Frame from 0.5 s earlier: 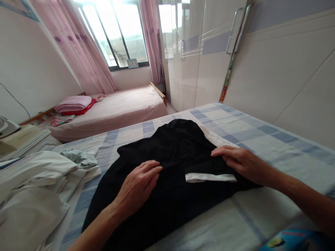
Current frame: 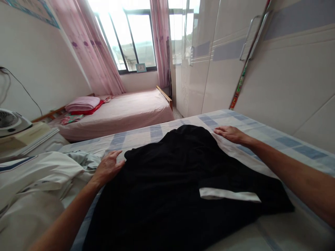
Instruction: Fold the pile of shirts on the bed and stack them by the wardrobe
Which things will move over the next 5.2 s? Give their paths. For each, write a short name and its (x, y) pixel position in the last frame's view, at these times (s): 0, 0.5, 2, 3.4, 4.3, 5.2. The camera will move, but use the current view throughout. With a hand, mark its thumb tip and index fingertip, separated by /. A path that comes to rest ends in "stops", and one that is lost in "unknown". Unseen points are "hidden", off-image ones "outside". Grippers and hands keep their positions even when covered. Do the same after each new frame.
black shirt with white collar: (170, 188) (168, 183) (164, 181) (172, 194) (171, 194) (173, 190)
left hand: (125, 159)/(125, 153) (120, 153)/(119, 154) (127, 157)/(132, 155) (131, 159)/(132, 164) (135, 171)/(135, 174) (131, 165)/(132, 155)
right hand: (216, 130)/(213, 133) (205, 128)/(205, 131) (206, 125)/(202, 121) (209, 130)/(208, 133) (211, 132)/(211, 131) (210, 132)/(207, 124)

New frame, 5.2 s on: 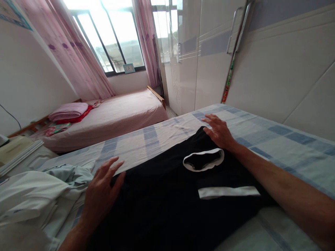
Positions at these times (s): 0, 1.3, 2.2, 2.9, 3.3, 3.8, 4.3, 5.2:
black shirt with white collar: (173, 195) (175, 202) (173, 200) (168, 203) (168, 208) (173, 196) stops
left hand: (124, 175)/(124, 163) (126, 202)/(132, 195) (134, 185)/(130, 170) (136, 244)/(136, 217) outside/(142, 238) (127, 213)/(124, 204) (114, 221)/(115, 204) (142, 203)/(144, 181)
right hand: (205, 129)/(201, 121) (231, 154)/(224, 153) (205, 141)/(205, 132) (249, 191)/(241, 183) (298, 207)/(290, 203) (225, 131)/(220, 137) (239, 150)/(233, 144) (196, 164)/(188, 150)

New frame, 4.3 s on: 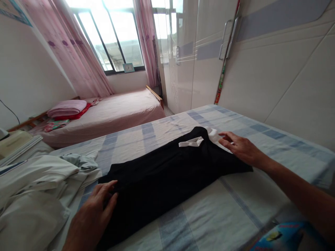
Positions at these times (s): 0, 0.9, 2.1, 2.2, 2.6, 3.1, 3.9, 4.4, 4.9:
black shirt with white collar: (167, 178) (167, 178) (160, 178) (160, 179) (174, 173) (214, 156) (204, 161) stops
left hand: (118, 193)/(117, 182) (140, 183)/(142, 166) (116, 184)/(106, 190) (119, 185)/(107, 190) (132, 157)/(136, 159) (200, 140)/(197, 134) (166, 140)/(167, 139) (163, 140)/(166, 144) (181, 149)/(181, 141)
right hand: (219, 140)/(217, 137) (185, 152)/(180, 142) (161, 181)/(158, 163) (164, 174)/(159, 156) (213, 121)/(204, 122) unknown

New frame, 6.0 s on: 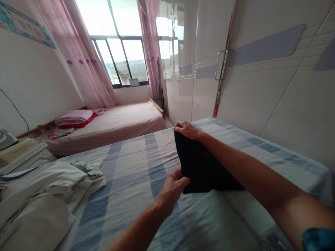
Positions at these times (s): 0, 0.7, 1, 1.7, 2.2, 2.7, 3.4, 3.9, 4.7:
black shirt with white collar: (202, 167) (184, 164) (186, 175) (186, 175) (186, 175) (183, 174) (202, 157) (234, 113) (229, 142)
left hand: (192, 178)/(192, 175) (167, 187)/(174, 183) (168, 184)/(173, 181) (182, 198)/(178, 172) (184, 203)/(178, 173) (183, 199)/(178, 173) (169, 177)/(168, 162) (170, 178)/(170, 168) (172, 181)/(172, 173)
right hand: (174, 129)/(175, 131) (222, 144)/(221, 147) (205, 152)/(199, 148) (202, 148)/(202, 147) (231, 181)/(231, 180) (207, 190)/(208, 187) (213, 149)/(215, 145) (244, 111)/(245, 107) (202, 166)/(200, 158)

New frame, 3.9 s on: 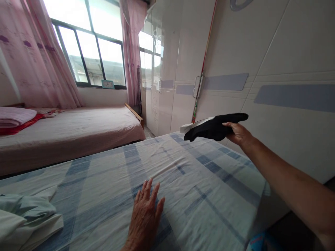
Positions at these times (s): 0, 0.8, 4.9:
black shirt with white collar: (214, 128) (211, 153) (209, 152)
right hand: (221, 127)/(222, 124) (189, 178)/(186, 170) (201, 141)/(198, 140)

